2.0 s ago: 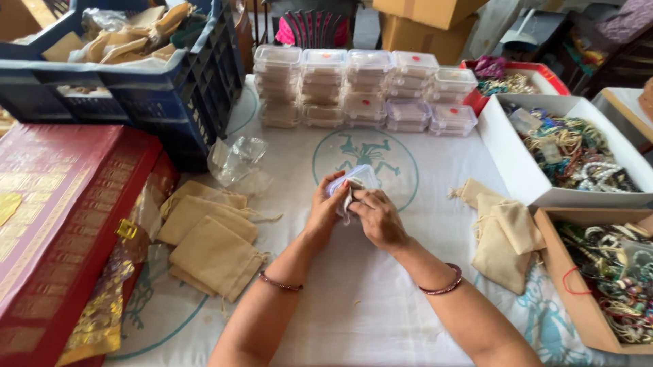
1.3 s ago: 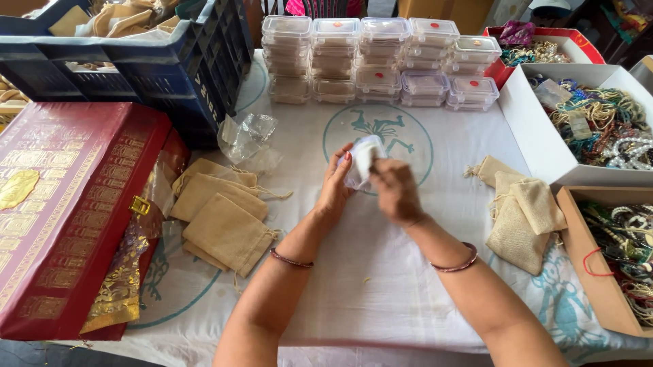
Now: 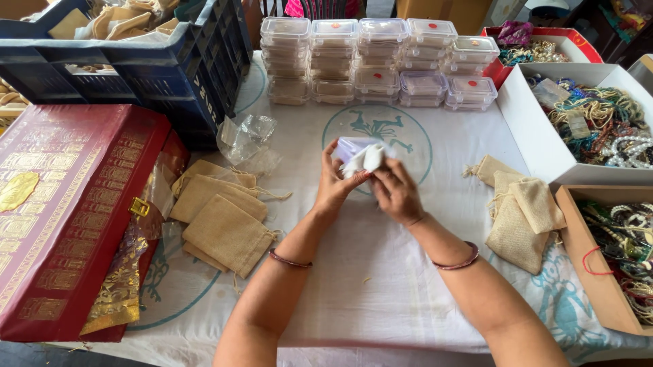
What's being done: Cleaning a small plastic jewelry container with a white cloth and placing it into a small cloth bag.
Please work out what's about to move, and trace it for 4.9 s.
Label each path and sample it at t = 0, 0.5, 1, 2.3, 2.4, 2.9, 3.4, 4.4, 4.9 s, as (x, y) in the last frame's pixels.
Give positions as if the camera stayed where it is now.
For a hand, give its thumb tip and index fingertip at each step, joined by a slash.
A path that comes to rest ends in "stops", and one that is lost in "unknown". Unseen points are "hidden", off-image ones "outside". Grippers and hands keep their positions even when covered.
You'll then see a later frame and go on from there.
small clear plastic container: (353, 153) (354, 159) (344, 163) (359, 172) (363, 174) (361, 168) (371, 172) (356, 146) (366, 152)
white wiping cloth: (367, 158) (376, 160) (373, 157) (385, 162) (389, 161) (389, 160) (390, 149) (365, 163) (368, 169)
left hand: (369, 173)/(341, 143) (358, 164)/(336, 144) (365, 171)/(336, 149) (366, 180)/(340, 144) (367, 184)/(343, 143) (349, 161)/(358, 155) (360, 166)/(374, 159) (341, 155)/(360, 150) (353, 162)/(366, 155)
right hand: (379, 175)/(376, 162) (386, 171)/(380, 166) (379, 173)/(377, 166) (385, 175)/(387, 170) (389, 173)/(390, 168) (383, 174)/(391, 170) (390, 167)/(390, 156) (355, 196)/(357, 177) (370, 177)/(370, 164)

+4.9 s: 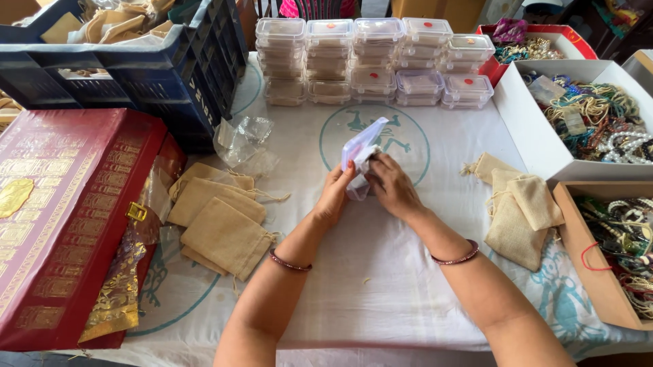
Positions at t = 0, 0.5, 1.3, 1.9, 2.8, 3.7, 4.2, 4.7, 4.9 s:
small clear plastic container: (361, 151) (367, 158) (364, 154) (350, 146) (368, 155) (358, 149) (359, 145) (376, 160) (357, 146)
white wiping cloth: (363, 167) (366, 201) (358, 196) (347, 177) (362, 197) (351, 184) (359, 162) (366, 191) (386, 168)
left hand: (349, 161)/(362, 153) (361, 171)/(369, 157) (348, 158)/(364, 156) (338, 151)/(359, 164) (361, 169)/(363, 157) (349, 157)/(358, 153) (352, 163)/(356, 148) (363, 175)/(359, 148) (349, 164)/(340, 141)
right hand: (366, 176)/(366, 162) (367, 183)/(363, 184) (368, 193)/(358, 195) (360, 196)/(345, 180) (360, 197)/(355, 186) (368, 189)/(353, 189) (359, 182)/(353, 169) (362, 191)/(354, 178) (394, 160)/(387, 151)

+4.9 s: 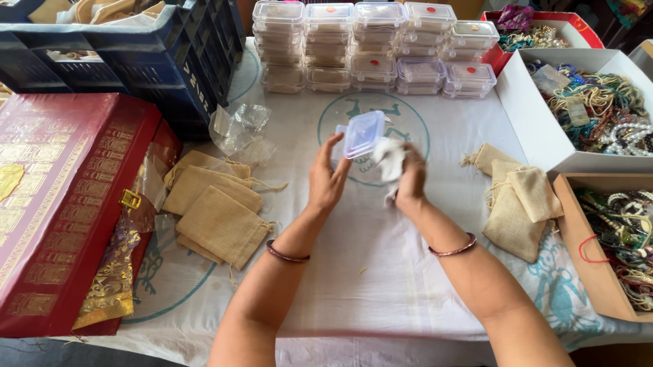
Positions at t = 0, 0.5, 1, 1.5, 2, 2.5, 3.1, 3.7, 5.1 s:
small clear plastic container: (360, 138) (346, 149) (363, 155) (361, 154) (356, 157) (354, 161) (357, 158) stops
white wiping cloth: (389, 161) (352, 170) (351, 164) (354, 161) (368, 173) (365, 151) (371, 164) (361, 157) (357, 184)
left hand: (352, 156)/(343, 132) (346, 162)/(335, 136) (364, 175)/(352, 142) (362, 171)/(352, 144) (357, 168)/(350, 141) (360, 174)/(356, 142) (361, 169)/(351, 142) (360, 170)/(353, 142) (363, 170)/(347, 137)
right hand: (397, 153)/(390, 144) (361, 188)/(357, 177) (357, 183)/(356, 172) (363, 180)/(358, 166) (383, 170)/(373, 176) (374, 167)/(366, 157) (377, 176)/(374, 177) (373, 177)/(361, 171) (366, 189)/(360, 189)

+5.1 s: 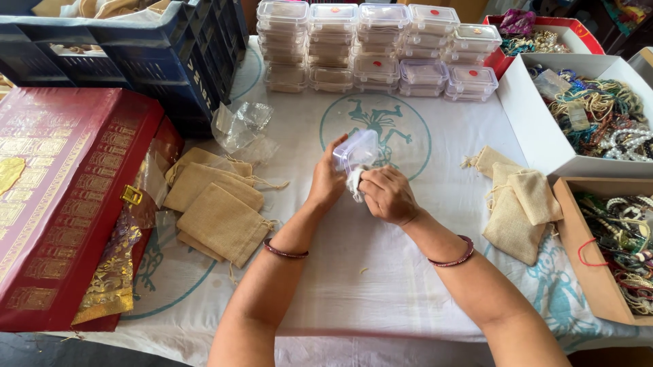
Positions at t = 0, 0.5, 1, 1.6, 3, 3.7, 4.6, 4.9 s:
small clear plastic container: (356, 151) (371, 170) (371, 174) (367, 161) (354, 145) (346, 142) (364, 148) (361, 156)
white wiping cloth: (357, 180) (387, 139) (380, 145) (359, 153) (358, 164) (357, 192) (342, 161) (373, 173)
left hand: (363, 167)/(348, 134) (346, 172)/(364, 146) (346, 172)/(364, 151) (352, 173)/(357, 152) (348, 146)/(352, 150) (341, 145)/(347, 133) (363, 179)/(368, 142) (361, 177)/(357, 140)
right hand: (366, 186)/(361, 186) (398, 151)/(392, 148) (394, 149)/(388, 152) (368, 168)/(367, 160) (345, 193)/(343, 183) (353, 194)/(355, 184) (352, 191)/(344, 162) (382, 162)/(376, 166)

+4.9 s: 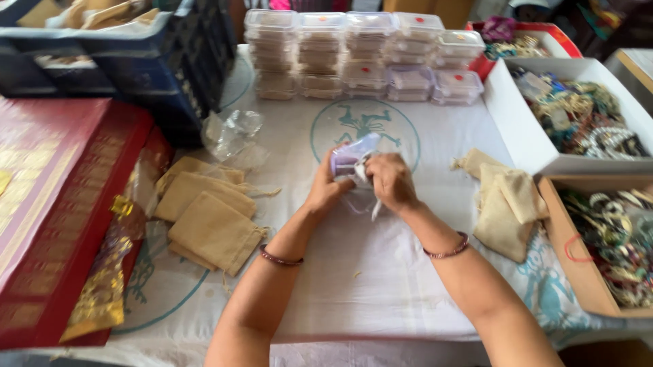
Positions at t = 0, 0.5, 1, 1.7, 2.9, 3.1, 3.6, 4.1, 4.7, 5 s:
small clear plastic container: (354, 163) (358, 173) (358, 173) (371, 166) (373, 158) (372, 162) (377, 177) (361, 163) (369, 176) (373, 177)
white wiping cloth: (366, 178) (426, 149) (426, 149) (426, 149) (426, 149) (426, 149) (426, 145) (426, 146) (436, 152) (436, 152)
small beige drawstring pouch: (477, 164) (438, 158) (401, 152) (374, 165) (373, 176) (375, 177) (376, 178) (360, 166) (369, 178) (373, 179)
left hand: (355, 184)/(350, 147) (357, 176)/(313, 133) (382, 206)/(371, 180) (366, 195)/(353, 163) (370, 195)/(366, 180) (367, 194)/(364, 188) (364, 196)/(367, 163) (353, 181)/(349, 159) (365, 178)/(355, 153) (363, 180)/(359, 159)
right hand: (375, 168)/(369, 173) (456, 166)/(470, 146) (422, 150)/(429, 135) (386, 172)/(380, 163) (379, 192)/(377, 181) (387, 168)/(397, 146) (414, 149)/(412, 148) (414, 162)/(410, 161) (383, 183)/(389, 154) (388, 178)/(394, 144)

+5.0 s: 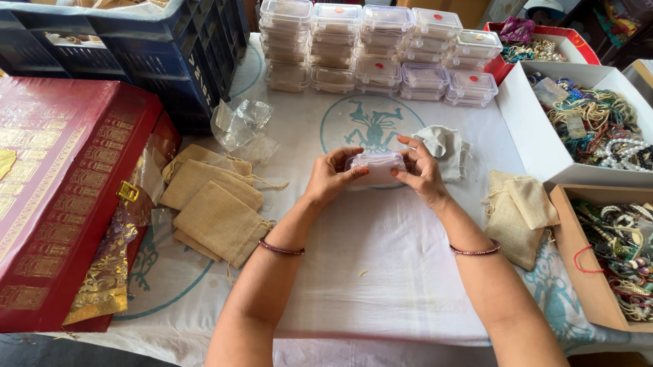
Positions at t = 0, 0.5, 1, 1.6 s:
small clear plastic container: (377, 168) (376, 164) (372, 143) (309, 73)
small beige drawstring pouch: (377, 170) (376, 167) (373, 145) (315, 77)
left hand: (366, 171)/(363, 150) (371, 168)/(366, 151) (361, 165)/(340, 121) (363, 178)/(355, 170)
right hand: (392, 170)/(399, 136) (391, 167)/(392, 142) (390, 155)/(391, 135) (331, 83)/(325, 65)

